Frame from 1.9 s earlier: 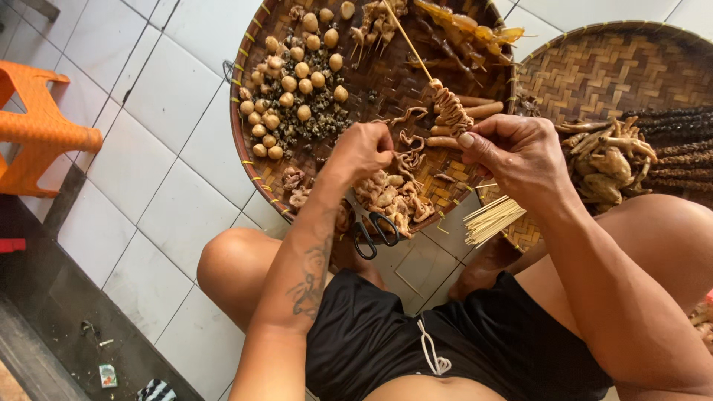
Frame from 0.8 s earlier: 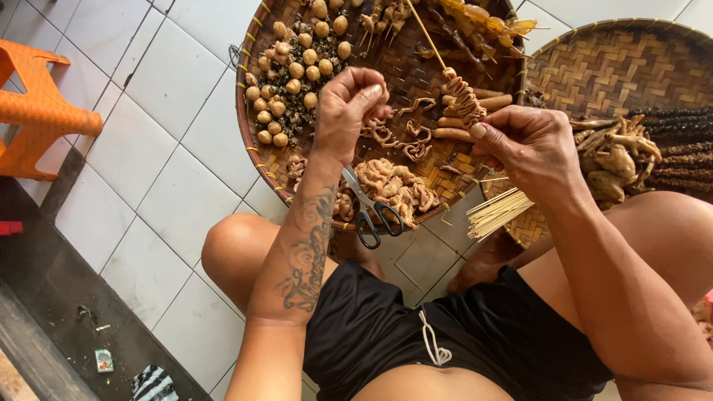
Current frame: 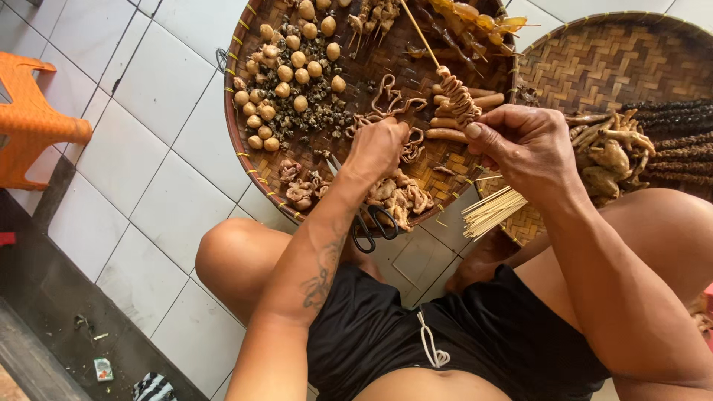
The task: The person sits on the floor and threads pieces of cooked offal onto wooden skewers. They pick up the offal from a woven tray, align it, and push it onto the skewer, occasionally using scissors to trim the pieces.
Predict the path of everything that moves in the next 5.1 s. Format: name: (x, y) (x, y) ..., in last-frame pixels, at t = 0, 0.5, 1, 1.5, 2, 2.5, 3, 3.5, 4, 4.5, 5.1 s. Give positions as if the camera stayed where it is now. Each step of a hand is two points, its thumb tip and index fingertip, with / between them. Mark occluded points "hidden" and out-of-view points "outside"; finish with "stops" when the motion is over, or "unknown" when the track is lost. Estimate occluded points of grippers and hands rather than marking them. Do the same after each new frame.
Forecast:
wooden skewer with folded offal: (455, 92) (459, 92) (451, 94) (452, 95) (448, 97) (445, 95) (440, 102) (439, 104) (444, 103) (445, 106) (420, 144)
long wavy offal strip: (361, 123) (398, 108) (359, 121) (363, 118) (368, 115) (373, 111) (376, 107) (403, 127) hidden hidden (337, 97)
curled offal strip: (413, 146) (413, 146) (413, 146) (386, 108) (409, 144) stops
left hand: (399, 130)/(399, 148) (393, 110)/(399, 111) (382, 149)/(388, 150) (379, 106)/(384, 98) (385, 125)/(394, 114) (363, 113)/(368, 109) (361, 99)/(348, 92) (395, 136)/(403, 121) (383, 135)/(394, 142) (394, 141)/(390, 141) (318, 82)/(329, 63)
right hand: (465, 126)/(467, 137) (470, 128)/(475, 132) (463, 127)/(468, 131) (463, 128)/(465, 136) (459, 130)/(461, 136) (459, 129)/(461, 136) (454, 135)/(456, 139) (453, 137)/(456, 140) (458, 133)/(461, 136) (459, 139)/(461, 140) (450, 174)/(452, 177)

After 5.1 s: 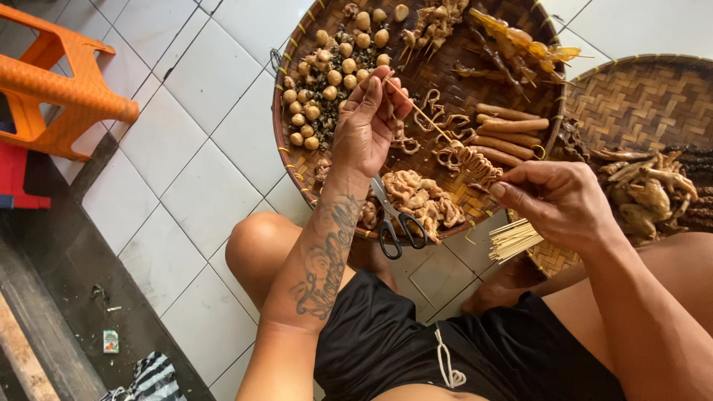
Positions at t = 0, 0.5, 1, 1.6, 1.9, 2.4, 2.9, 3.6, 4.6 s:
wooden skewer with folded offal: (468, 156) (472, 156) (472, 158) (493, 147) (489, 155) (489, 153) (482, 160) (484, 155) (493, 151)
long wavy offal strip: (390, 102) (392, 104) (401, 110) (411, 85) (408, 92) (409, 90) (406, 109) (404, 100) (419, 97)
left hand: (376, 87)/(388, 70) (381, 86)/(390, 72) (396, 94)/(404, 84) (404, 97)/(405, 83) (396, 94)/(396, 78) (396, 89)/(398, 74) (402, 96)/(407, 79) (391, 92)/(403, 79) (402, 101)/(406, 88)
right hand: (495, 189)/(495, 192) (499, 190)/(501, 196) (498, 191)/(500, 199) (521, 180)/(524, 188) (521, 186)/(527, 197) (522, 184)/(529, 196) (514, 196)/(523, 205) (518, 186)/(525, 196) (527, 180)/(533, 190)

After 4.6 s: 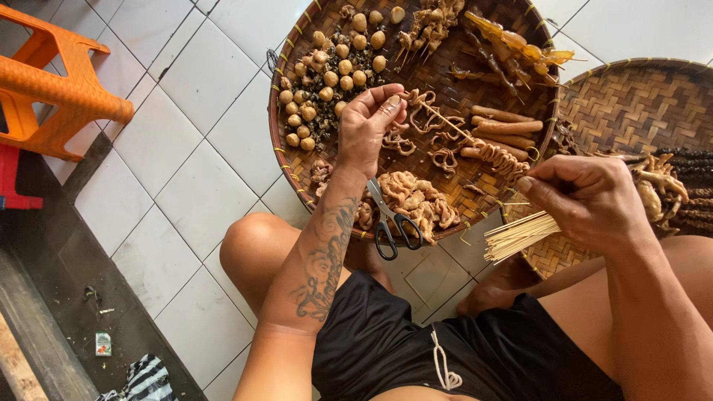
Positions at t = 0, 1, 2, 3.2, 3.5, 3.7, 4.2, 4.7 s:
wooden skewer with folded offal: (488, 153) (484, 155) (484, 155) (488, 152) (490, 151) (485, 155) (477, 164) (484, 155)
long wavy offal strip: (414, 99) (407, 107) (403, 108) (422, 107) (421, 102) (415, 106) stops
left hand: (398, 103)/(402, 90) (394, 102)/(400, 84) (396, 100)/(406, 88) (410, 112)/(415, 104) (405, 107)/(406, 92) (397, 103)/(398, 86) (401, 100)/(409, 84) (397, 102)/(410, 88)
right hand: (521, 181)/(528, 192) (517, 185)/(525, 197) (517, 183)/(525, 197) (520, 179)/(527, 191) (520, 179)/(527, 191) (518, 182)/(526, 193) (511, 195)/(520, 203) (519, 181)/(527, 196)

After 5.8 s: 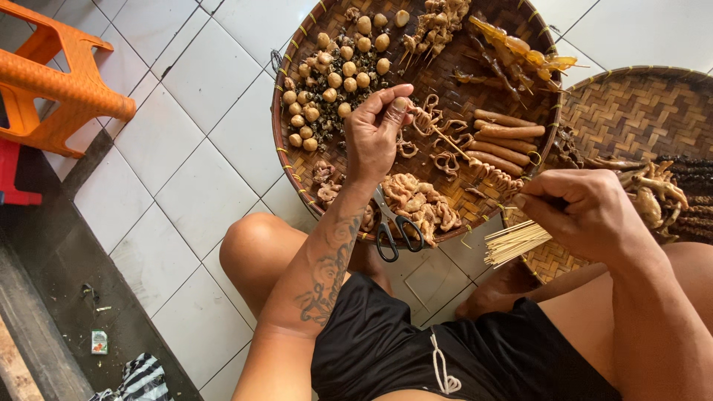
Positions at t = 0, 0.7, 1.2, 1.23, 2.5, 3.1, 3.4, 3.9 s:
wooden skewer with folded offal: (482, 168) (489, 157) (491, 162) (490, 162) (492, 153) (483, 163) stops
left hand: (404, 101)/(410, 88) (415, 115)/(422, 98) (402, 104)/(406, 90) (402, 104)/(406, 90) (417, 119)/(409, 82) (397, 100)/(399, 86) (404, 105)/(411, 94) (398, 103)/(409, 95)
right hand: (520, 198)/(528, 206) (523, 183)/(530, 193) (525, 189)/(534, 196) (524, 190)/(533, 197) (524, 182)/(533, 193) (519, 193)/(525, 199) (519, 195)/(526, 202) (521, 189)/(529, 200)

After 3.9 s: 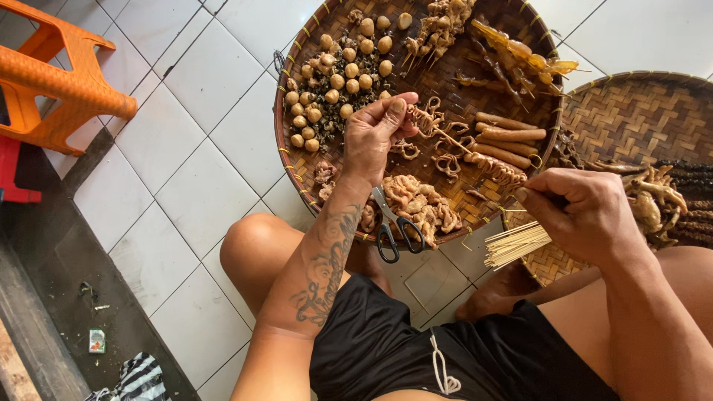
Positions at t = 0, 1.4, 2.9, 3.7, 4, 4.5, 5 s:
wooden skewer with folded offal: (486, 164) (484, 168) (460, 161) (458, 164) (459, 164) (457, 162) (456, 157)
long wavy offal strip: (420, 118) (423, 120) (440, 143) (437, 143) (437, 143) (439, 143) (444, 143)
left hand: (401, 105)/(412, 97) (407, 109)/(411, 93) (448, 139)/(451, 144) (453, 139)/(449, 151) (450, 138)/(446, 151) (437, 129)/(440, 142) (443, 124)/(442, 128)
right hand: (523, 192)/(531, 203) (516, 199)/(527, 209) (481, 189)/(481, 198) stops

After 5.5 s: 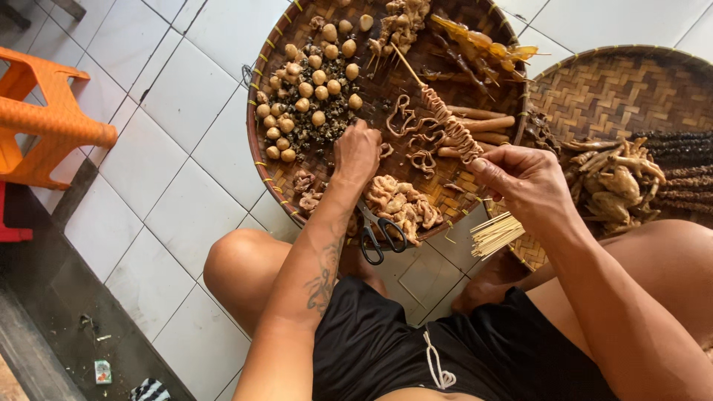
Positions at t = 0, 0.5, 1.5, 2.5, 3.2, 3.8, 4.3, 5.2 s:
wooden skewer with folded offal: (448, 120) (450, 119) (454, 115) (454, 116) (452, 114) (427, 156) (428, 152) (437, 148)
long wavy offal strip: (435, 102) (437, 100) (441, 96) (440, 95) (439, 96) (409, 143) (410, 139) (419, 136)
curled offal strip: (422, 160) (422, 160) (425, 163) (424, 169) (406, 164) stops
short twisted offal strip: (383, 150) (367, 122) (358, 153) stops
small offal scrap: (455, 187) (455, 187) (455, 187) (455, 187) (400, 143) (345, 99) (348, 98) (361, 96)
left hand: (379, 138)/(376, 146) (363, 113)/(367, 114) (418, 149)/(418, 155) (411, 156)/(415, 156) (455, 177)/(455, 187) (343, 102)/(354, 91) (348, 102)/(358, 92) (358, 102)/(356, 86)
right hand: (474, 164)/(470, 171) (476, 162)/(474, 169) (482, 158)/(478, 167) (480, 159)/(480, 170) (479, 158)/(477, 168) (467, 190)/(468, 196) (468, 186)/(474, 195) (476, 186)/(480, 193)

